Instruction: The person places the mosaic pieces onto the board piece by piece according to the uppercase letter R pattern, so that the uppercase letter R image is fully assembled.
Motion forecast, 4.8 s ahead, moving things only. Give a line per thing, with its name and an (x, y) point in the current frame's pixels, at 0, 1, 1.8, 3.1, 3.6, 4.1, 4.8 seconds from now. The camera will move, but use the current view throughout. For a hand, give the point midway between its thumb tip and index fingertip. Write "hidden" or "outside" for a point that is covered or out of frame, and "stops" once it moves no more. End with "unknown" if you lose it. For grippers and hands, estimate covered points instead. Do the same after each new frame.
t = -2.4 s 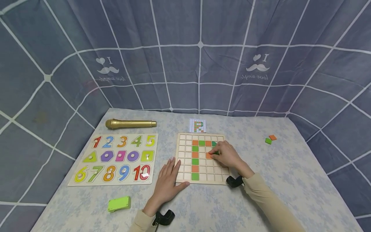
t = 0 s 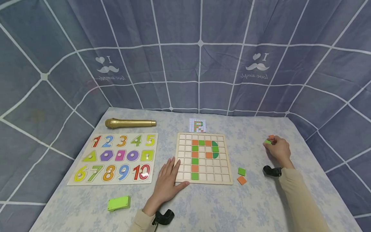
green square mosaic tile: (267, 142) (216, 148) (202, 155) stops
right hand: (266, 142) (217, 148) (200, 155) (202, 156) (224, 138) (259, 127) (274, 133)

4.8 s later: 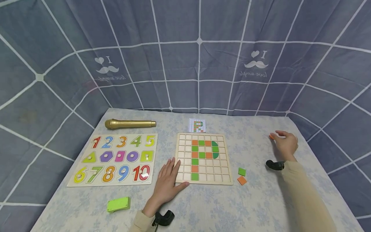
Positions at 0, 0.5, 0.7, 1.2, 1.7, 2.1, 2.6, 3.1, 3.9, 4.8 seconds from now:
orange square mosaic tile: (272, 137) (272, 137) (272, 136) (272, 136) (241, 136) (215, 151) (203, 161) stops
right hand: (274, 132) (274, 136) (274, 136) (270, 136) (240, 137) (213, 152) (202, 162) (201, 162) (201, 162) (214, 158)

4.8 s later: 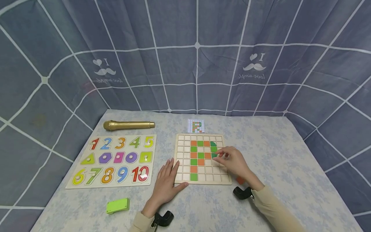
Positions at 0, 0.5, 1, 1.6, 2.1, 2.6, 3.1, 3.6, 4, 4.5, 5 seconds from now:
green square mosaic tile: (241, 171) (241, 171) (241, 171) (240, 170) (241, 170) (236, 166) (211, 168) stops
right hand: (213, 158) (230, 160) (235, 166) (236, 170) (237, 172) (232, 168) (209, 169) (206, 170) (208, 170) (227, 171) (235, 175)

